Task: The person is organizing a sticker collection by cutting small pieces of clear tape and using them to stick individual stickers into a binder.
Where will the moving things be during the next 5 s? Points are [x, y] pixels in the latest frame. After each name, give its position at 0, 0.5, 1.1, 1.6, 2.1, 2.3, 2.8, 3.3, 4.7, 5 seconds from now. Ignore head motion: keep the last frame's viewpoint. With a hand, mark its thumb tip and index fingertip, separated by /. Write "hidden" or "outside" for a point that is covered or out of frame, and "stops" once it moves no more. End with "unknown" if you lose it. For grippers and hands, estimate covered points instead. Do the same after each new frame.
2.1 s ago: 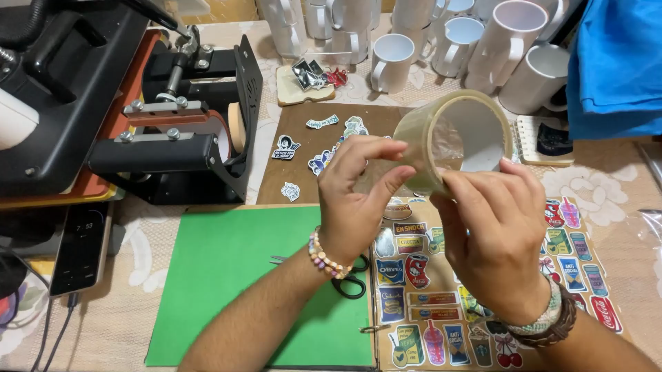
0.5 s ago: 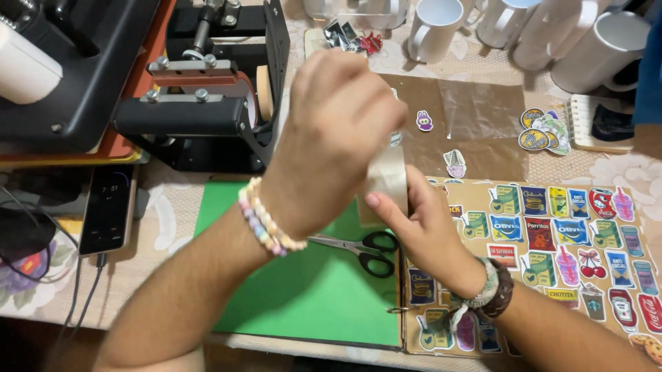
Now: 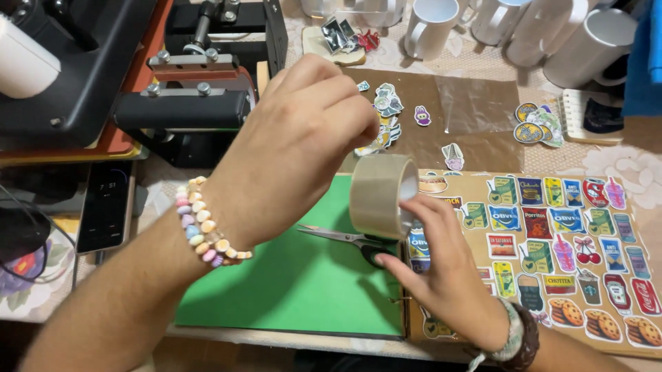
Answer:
roll of clear tape: [383, 196] [333, 180] [330, 194] [344, 209] [341, 217] [342, 217] [344, 210] stops
black-handled scissors: [360, 242] [347, 238] [427, 283] [380, 223] [366, 214] [367, 215] [421, 218] [433, 183] [424, 173] [416, 175]
left hand: [368, 130]/[361, 135] [334, 98]/[315, 106] [327, 130]/[317, 136] [351, 186]/[340, 175] [350, 167]/[346, 163] [357, 161]/[350, 162] [363, 175]/[344, 175] [365, 154]/[354, 167] [355, 134]/[353, 144] [282, 113]/[297, 66]
right hand: [379, 258]/[402, 201] [382, 255]/[353, 230] [472, 314]/[439, 282] [349, 245]/[372, 216] [341, 239]/[360, 225] [341, 236]/[360, 221] [399, 261]/[410, 230] [433, 231]/[432, 196] [430, 208]/[430, 188] [429, 202]/[422, 189]

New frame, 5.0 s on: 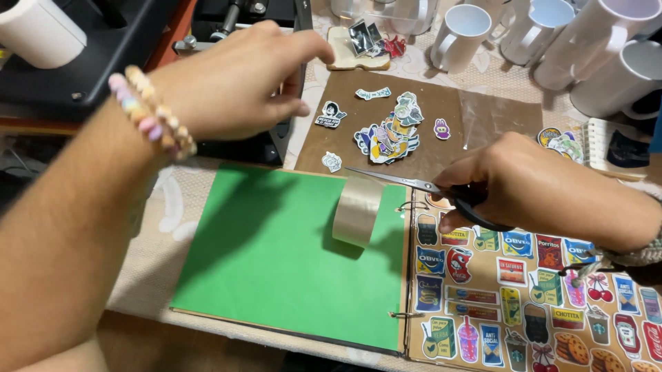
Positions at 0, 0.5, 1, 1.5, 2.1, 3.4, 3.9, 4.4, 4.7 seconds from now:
black-handled scissors: [437, 190] [430, 190] [431, 190] [433, 185] [464, 176] [433, 196] stops
small strip of clear tape: [308, 91] [272, 85] [269, 84] hidden hidden hidden hidden hidden hidden
left hand: [308, 112]/[329, 67] [269, 101]/[291, 53] [270, 102]/[277, 35] [382, 214]/[380, 177] [367, 179]/[368, 178] [377, 175]/[370, 171] [271, 117]/[247, 118] [272, 120]/[243, 117] [276, 120]/[234, 78]
right hand: [447, 220]/[441, 205] [443, 225]/[432, 203] [442, 225]/[435, 201] [446, 213]/[454, 196] [505, 168]/[506, 178] [436, 239]/[444, 210] [434, 236]/[437, 212] [437, 232]/[440, 206] [441, 229]/[441, 205]

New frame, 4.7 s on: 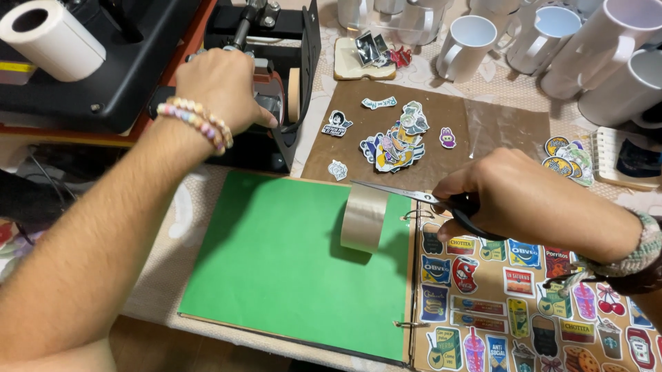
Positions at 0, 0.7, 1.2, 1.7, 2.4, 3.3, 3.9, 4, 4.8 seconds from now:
black-handled scissors: [434, 199] [430, 197] [451, 208] [432, 205] [430, 205] stops
small strip of clear tape: hidden hidden hidden hidden [331, 139] [263, 142] [260, 136] stops
left hand: [282, 128]/[242, 88] [371, 202]/[371, 190] [378, 190]/[372, 190] [379, 191]/[372, 190] [328, 141]/[325, 141] [278, 144]/[265, 150] [274, 138]/[260, 146] [274, 139]/[259, 145] [372, 213]/[371, 203]
right hand: [443, 235]/[443, 211] [466, 204]/[456, 202] [461, 253]/[473, 224] [432, 248]/[454, 220] [436, 238]/[455, 219] [434, 237]/[452, 218] [433, 237]/[454, 219] [432, 236]/[457, 219] [444, 214]/[453, 214]

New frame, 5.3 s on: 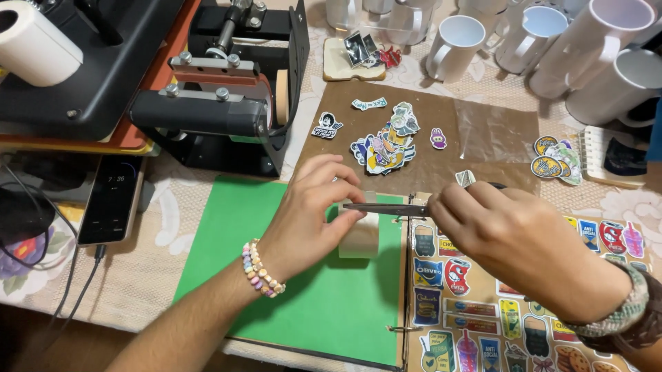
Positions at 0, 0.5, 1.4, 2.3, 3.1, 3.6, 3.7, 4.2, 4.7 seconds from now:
black-handled scissors: [424, 211] [402, 226] [413, 228] [435, 198] [432, 200] [426, 203] stops
small strip of clear tape: hidden hidden hidden hidden [348, 169] [259, 181] [261, 172] [256, 156] [253, 150]
left hand: [363, 212]/[359, 206] [360, 199]/[358, 201] [368, 201]/[360, 202] [366, 184]/[363, 186] [363, 167]/[355, 172] [275, 179]/[265, 183] [275, 171]/[262, 176] [270, 155]/[255, 166] [270, 149]/[252, 156]
right hand: [457, 204]/[456, 214] [364, 268]/[378, 217] [378, 252]/[398, 236] [443, 257]/[439, 211] [446, 244]/[446, 212] [441, 250]/[443, 220] [443, 249]/[434, 211] [442, 243]/[433, 210] [441, 242]/[437, 211]

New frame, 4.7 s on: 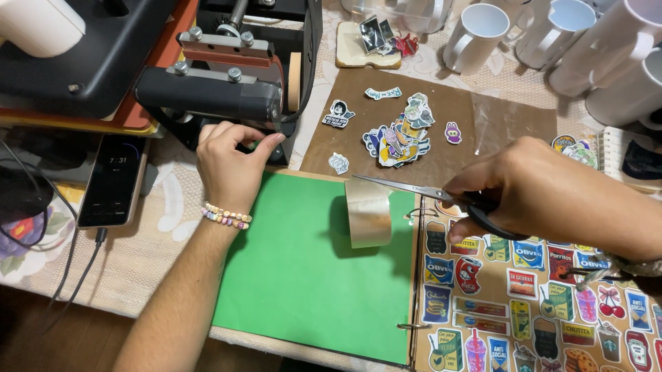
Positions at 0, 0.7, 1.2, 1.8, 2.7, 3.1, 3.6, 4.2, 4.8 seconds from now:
black-handled scissors: [443, 194] [443, 191] [440, 182] [476, 183] [433, 186] stops
small strip of clear tape: hidden hidden hidden hidden hidden hidden [272, 171] [271, 153] [271, 150]
left hand: [280, 136]/[262, 142] [329, 169]/[299, 156] [382, 189]/[380, 180] [384, 182]/[381, 184] [375, 173]/[374, 180] [377, 172]/[376, 178] [286, 173]/[276, 170] [285, 151]/[272, 158] [286, 151]/[272, 158]
right hand: [456, 238]/[453, 207] [453, 227]/[459, 207] [476, 190]/[460, 177] [496, 212]/[482, 181] [444, 225]/[439, 189] [450, 218]/[444, 194] [455, 200]/[450, 197] [450, 212]/[445, 194] [452, 210]/[442, 192]

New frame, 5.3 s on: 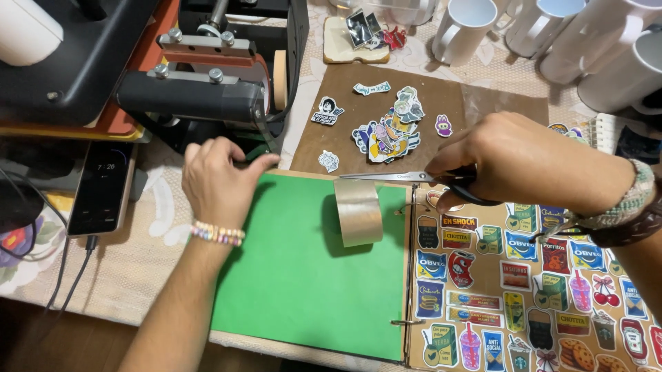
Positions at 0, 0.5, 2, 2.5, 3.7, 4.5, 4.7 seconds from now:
black-handled scissors: [427, 177] [424, 173] [417, 180] [415, 176] [414, 174] [412, 178] [416, 173]
small strip of clear tape: hidden hidden hidden [262, 173] [260, 157] [266, 158] [266, 158]
left hand: [280, 160]/[240, 162] [364, 185]/[365, 177] [363, 172]/[361, 178] [275, 173]/[266, 174] [278, 159]/[240, 168] [367, 192]/[365, 186] [357, 190]/[355, 186]
right hand: [439, 208]/[436, 186] [453, 179]/[441, 169] [429, 216]/[424, 188] [430, 209]/[420, 182] [428, 202]/[420, 182] [442, 179]/[431, 174] [445, 169]/[437, 165]

